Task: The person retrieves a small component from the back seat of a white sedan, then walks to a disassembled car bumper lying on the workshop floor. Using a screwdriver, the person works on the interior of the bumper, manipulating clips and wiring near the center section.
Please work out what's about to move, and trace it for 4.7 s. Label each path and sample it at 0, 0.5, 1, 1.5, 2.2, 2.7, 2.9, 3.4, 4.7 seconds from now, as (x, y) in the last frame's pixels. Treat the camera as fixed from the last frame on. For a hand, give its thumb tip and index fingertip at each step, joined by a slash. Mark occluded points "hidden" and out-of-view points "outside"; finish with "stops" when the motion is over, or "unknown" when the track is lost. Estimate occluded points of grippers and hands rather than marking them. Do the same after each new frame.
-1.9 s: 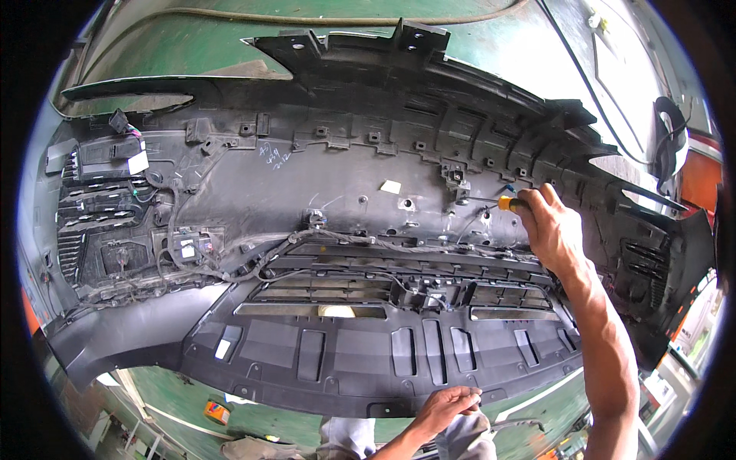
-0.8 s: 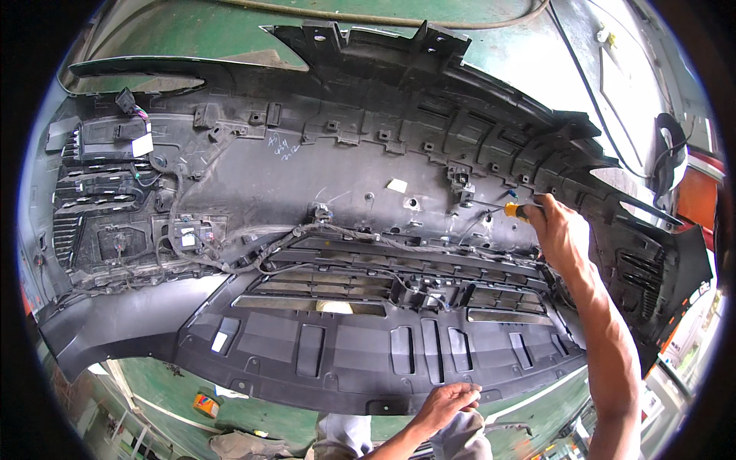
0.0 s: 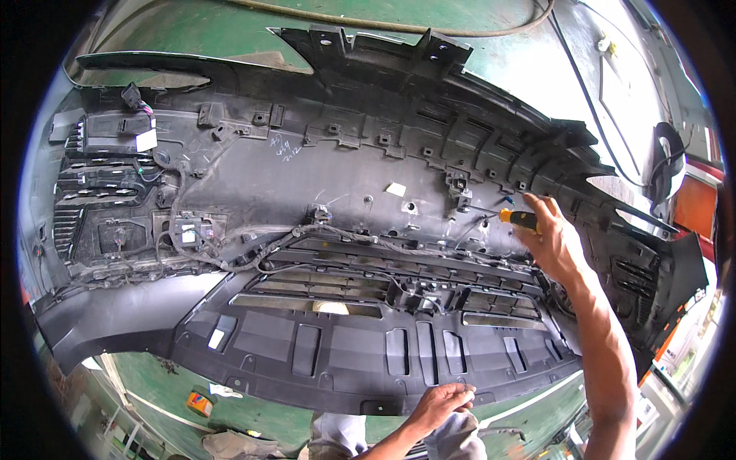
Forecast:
yellow and green screwdriver: (506, 215) (504, 216) (508, 216) (500, 220) (499, 217) (517, 297) (511, 339) (492, 393) (491, 386)
left hand: (467, 392)/(473, 392) (469, 392)/(474, 390) (469, 391)/(473, 390) (468, 390)/(474, 389) (462, 383)/(473, 382) (437, 367)/(448, 362) (420, 362)/(427, 355) (388, 345)/(391, 332) (404, 344)/(417, 338)
right hand: (524, 228)/(528, 211) (519, 234)/(526, 217) (527, 222)/(531, 216) (515, 240)/(519, 220) (512, 229)/(518, 218) (546, 317)/(548, 298) (541, 359)/(541, 341) (525, 412)/(524, 392) (524, 403)/(518, 385)

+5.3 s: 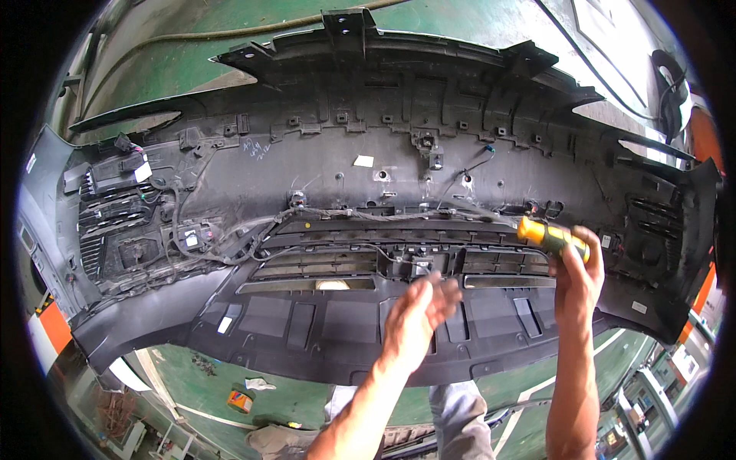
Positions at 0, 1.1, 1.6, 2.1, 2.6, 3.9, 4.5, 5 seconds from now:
yellow and green screwdriver: (527, 229) (460, 134) (444, 132) (435, 127) (435, 128) (428, 129) (424, 130) (433, 132)
left hand: (420, 288)/(439, 282) (454, 353)/(462, 351) (453, 352)/(463, 351) (457, 350)/(466, 347) (459, 352)/(470, 348) (459, 350)/(473, 348) unknown
right hand: (568, 247)/(573, 231) (482, 134)/(492, 121) (457, 126)/(472, 114) (447, 122)/(459, 109) (447, 121)/(457, 105) (445, 128)/(454, 113) (447, 126)/(441, 112) (451, 131)/(459, 118)

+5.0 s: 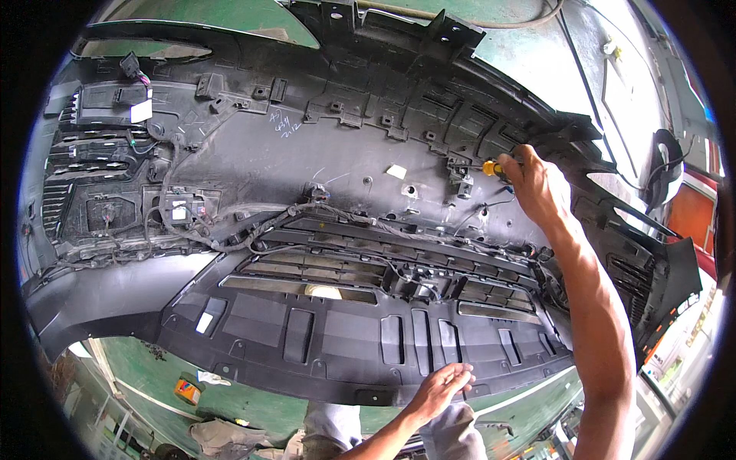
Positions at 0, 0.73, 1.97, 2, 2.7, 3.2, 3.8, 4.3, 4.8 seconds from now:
yellow and green screwdriver: (489, 168) (487, 168) (513, 184) (515, 191) (515, 211) (509, 212) (504, 210) (524, 217) (408, 360)
left hand: (465, 373)/(471, 371) (463, 371)/(470, 369) (463, 371)/(468, 369) (463, 370)/(468, 368) (459, 371)/(464, 370) (459, 371)/(464, 369) (459, 368)/(463, 368) (455, 363)/(459, 359) (421, 349)/(426, 350)
right hand: (508, 173)/(516, 163) (500, 175)/(504, 160) (537, 210)/(542, 185) (537, 214)/(541, 190) (534, 232)/(536, 210) (528, 238)/(524, 218) (520, 234)/(514, 212) (531, 255)/(537, 228) (514, 229)/(512, 236)

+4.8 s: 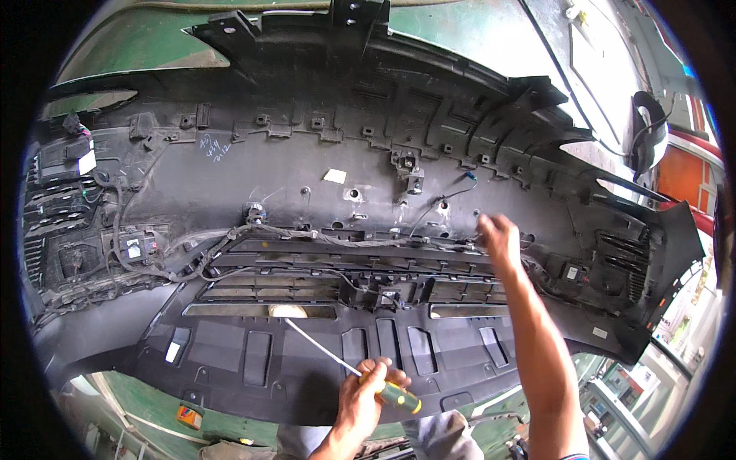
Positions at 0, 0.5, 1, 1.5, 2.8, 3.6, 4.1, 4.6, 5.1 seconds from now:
yellow and green screwdriver: (366, 378) (372, 392) (380, 391) (381, 386) (382, 379) stops
blue connector on black cable: (470, 176) (460, 180) (418, 163) (430, 166) (424, 159) (415, 162) stops
left hand: (378, 367)/(387, 366) (389, 385)/(397, 391) (396, 386)/(403, 389) (400, 382)/(406, 384) (400, 375)/(406, 379) (399, 373)/(402, 382) (398, 373)/(403, 383) (398, 371)/(402, 382) (400, 373)/(395, 383)
right hand: (479, 220)/(479, 227) (462, 183)/(464, 175) (426, 161)/(423, 158) (445, 163)/(435, 159) (433, 163)/(432, 156) (425, 164)/(423, 156) (425, 164)/(422, 157) (423, 163)/(422, 158) (423, 158)/(425, 155)

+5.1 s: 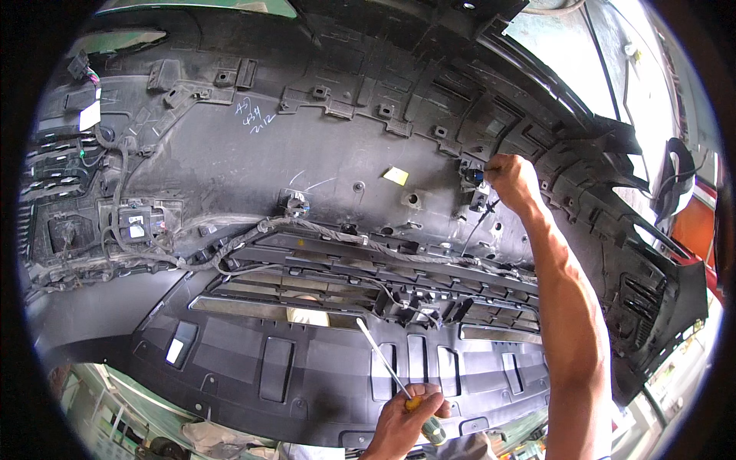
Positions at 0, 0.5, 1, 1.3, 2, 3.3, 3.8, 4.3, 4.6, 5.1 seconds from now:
yellow and green screwdriver: (412, 401) (410, 400) (396, 393) (386, 388) (394, 388) hidden outside hidden hidden hidden
blue connector on black cable: (480, 176) (480, 175) (498, 190) (487, 189) (505, 199) hidden hidden hidden hidden hidden
left hand: (436, 401)/(429, 411) (434, 400)/(429, 409) (420, 390)/(422, 392) (409, 385)/(409, 386) (418, 384)/(417, 381) outside outside outside unknown
right hand: (488, 173)/(489, 169) (488, 174)/(489, 168) (505, 196)/(504, 188) (494, 189)/(495, 187) (512, 204)/(506, 192) (499, 399)/(505, 392) outside (67, 370)/(70, 360) unknown

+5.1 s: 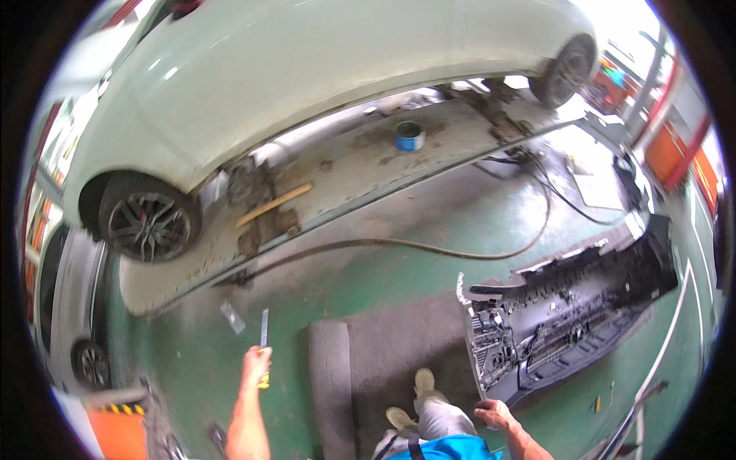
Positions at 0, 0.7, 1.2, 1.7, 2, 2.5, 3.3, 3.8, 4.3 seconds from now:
yellow and green screwdriver: (263, 354) (355, 241) (468, 162) (495, 153) (569, 167) (590, 246) (566, 300) stops
left hand: (271, 354)/(267, 355) (358, 246)/(354, 242) (469, 166)/(465, 164) (495, 154)/(489, 153) (571, 171)/(571, 170) (597, 244)/(595, 248) (569, 281)/(568, 290) (571, 285)/(570, 289) (576, 284)/(574, 286)
right hand: (474, 412)/(476, 408) (451, 280)/(452, 281) (469, 273)/(470, 280) (541, 265)/(538, 267) (583, 217)/(582, 227) (590, 239)/(589, 247) (565, 295)/(563, 298) stops

